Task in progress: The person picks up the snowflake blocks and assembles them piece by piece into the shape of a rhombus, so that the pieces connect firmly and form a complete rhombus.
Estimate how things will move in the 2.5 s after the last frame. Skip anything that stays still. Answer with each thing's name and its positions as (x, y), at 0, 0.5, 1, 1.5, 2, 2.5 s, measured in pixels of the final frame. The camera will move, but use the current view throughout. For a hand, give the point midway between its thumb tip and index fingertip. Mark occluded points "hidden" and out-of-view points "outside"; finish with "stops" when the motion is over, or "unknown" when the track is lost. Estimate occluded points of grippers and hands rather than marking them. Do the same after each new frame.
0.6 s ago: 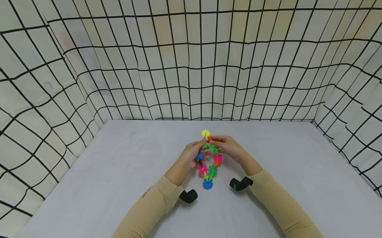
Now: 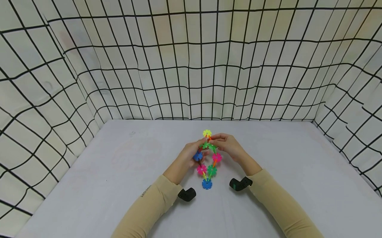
left hand: (200, 140) (195, 135) (196, 134) (196, 135) (195, 135) (190, 131)
right hand: (203, 140) (202, 140) (202, 141) (201, 142) (204, 141) (207, 147)

